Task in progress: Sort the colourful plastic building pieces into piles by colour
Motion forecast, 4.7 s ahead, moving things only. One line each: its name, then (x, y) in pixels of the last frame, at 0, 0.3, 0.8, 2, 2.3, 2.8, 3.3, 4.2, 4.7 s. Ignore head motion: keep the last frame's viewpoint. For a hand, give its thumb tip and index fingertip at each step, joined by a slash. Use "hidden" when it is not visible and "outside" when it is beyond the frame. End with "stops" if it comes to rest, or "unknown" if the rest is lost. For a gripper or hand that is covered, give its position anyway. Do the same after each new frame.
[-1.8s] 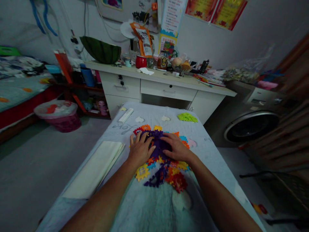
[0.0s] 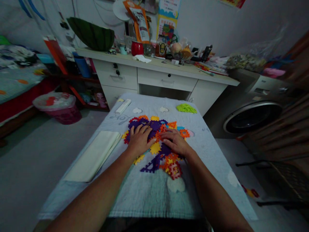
pile of multicoloured plastic building pieces: (156, 142) (156, 142) (157, 142) (154, 139) (154, 139) (155, 138) (156, 136) stops
left hand: (154, 138)/(152, 129) (156, 140)/(156, 135) (158, 142)/(158, 135) (149, 130)/(150, 128) (147, 132)/(146, 125) (149, 131)/(150, 128) (147, 131)/(148, 129) (146, 130)/(151, 131) (150, 133)/(150, 132)
right hand: (163, 141)/(160, 138) (163, 150)/(161, 139) (171, 146)/(172, 130) (156, 131)/(152, 124) (160, 135)/(158, 132) (159, 142)/(157, 131) (156, 168)/(153, 155) (155, 154)/(153, 155) (160, 127)/(160, 129)

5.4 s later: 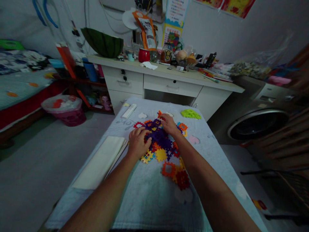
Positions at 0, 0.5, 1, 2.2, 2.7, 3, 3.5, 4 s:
bunch of lime green building pieces: (191, 114) (191, 114) (191, 114) (189, 113) (186, 112) (186, 113) (177, 120) (166, 138)
left hand: (150, 138)/(150, 133) (157, 146)/(157, 137) (160, 146)/(158, 140) (155, 136)/(153, 132) (155, 137)/(154, 132) (155, 137)/(154, 132) (155, 136)/(154, 132) (156, 138)/(154, 131)
right hand: (162, 122)/(157, 118) (174, 135)/(169, 131) (166, 166)/(165, 147) (184, 117)/(193, 109) (181, 114)/(187, 107) (184, 116)/(186, 110) (174, 125)/(175, 113) (183, 117)/(191, 110)

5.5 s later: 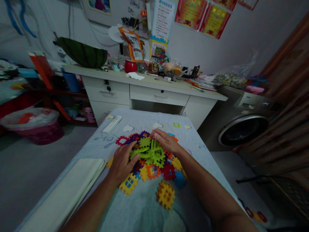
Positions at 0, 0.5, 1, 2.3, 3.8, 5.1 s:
pile of multicoloured plastic building pieces: (151, 159) (152, 158) (152, 158) (148, 162) stops
bunch of lime green building pieces: (151, 152) (150, 158) (151, 161) (148, 172) (149, 176) (153, 178)
single lime green square piece: (177, 125) (176, 126) (178, 130) (158, 150) hidden hidden
left hand: (139, 154)/(137, 143) (142, 158)/(140, 148) (147, 168)/(145, 156) (148, 174)/(148, 158) (139, 163)/(143, 150) (135, 156)/(130, 142)
right hand: (155, 134)/(152, 137) (173, 127)/(175, 124) (178, 132)/(179, 129) (155, 169)/(155, 155) (157, 169)/(153, 157) unknown

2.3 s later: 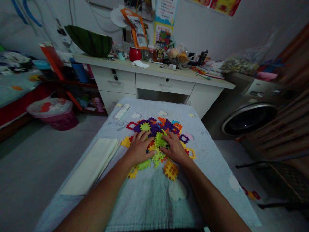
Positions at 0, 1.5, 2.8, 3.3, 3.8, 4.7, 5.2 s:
bunch of lime green building pieces: (155, 150) (157, 152) (160, 152) stops
left hand: (155, 152)/(155, 140) (148, 142)/(151, 133) (144, 137)/(139, 126) (154, 139)/(150, 121) (159, 130)/(157, 117) (148, 157)/(144, 132) (148, 173)/(148, 145)

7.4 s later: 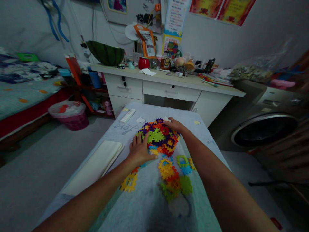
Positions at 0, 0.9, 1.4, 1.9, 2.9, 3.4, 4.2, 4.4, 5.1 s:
pile of multicoloured plastic building pieces: (160, 146) (162, 145) (160, 148) (159, 148) (164, 153) (162, 153) (160, 152) stops
left hand: (156, 157)/(148, 134) (159, 134)/(159, 129) (152, 135)/(147, 126) (159, 144)/(148, 124) (156, 149)/(158, 138) (153, 168)/(152, 140) (152, 156)/(149, 137) (150, 163)/(145, 137) (147, 173)/(146, 143)
right hand: (162, 122)/(166, 120) (168, 127)/(169, 124) (168, 119)/(168, 119) (155, 122)/(160, 114) (177, 138)/(173, 130) (170, 154)/(174, 135) (163, 133)/(164, 128) (157, 132)/(157, 125) (170, 168)/(171, 145)

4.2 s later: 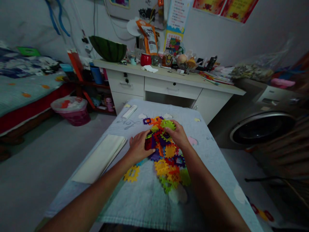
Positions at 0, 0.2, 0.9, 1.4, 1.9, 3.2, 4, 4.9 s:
pile of multicoloured plastic building pieces: (161, 146) (160, 145) (160, 147) (164, 145) (163, 145) (163, 143) (162, 139) (161, 140)
left hand: (153, 149)/(151, 132) (152, 155)/(147, 131) (149, 164)/(148, 137) (154, 154)/(164, 144) (146, 177)/(147, 147) (147, 174)/(144, 144) (157, 147)/(158, 136) (150, 170)/(147, 143)
right hand: (164, 128)/(165, 123) (159, 127)/(159, 120) (170, 161)/(172, 140) (179, 139)/(178, 132) (179, 171)/(186, 145) (181, 181)/(185, 150) (169, 145)/(169, 134) (166, 186)/(167, 152)

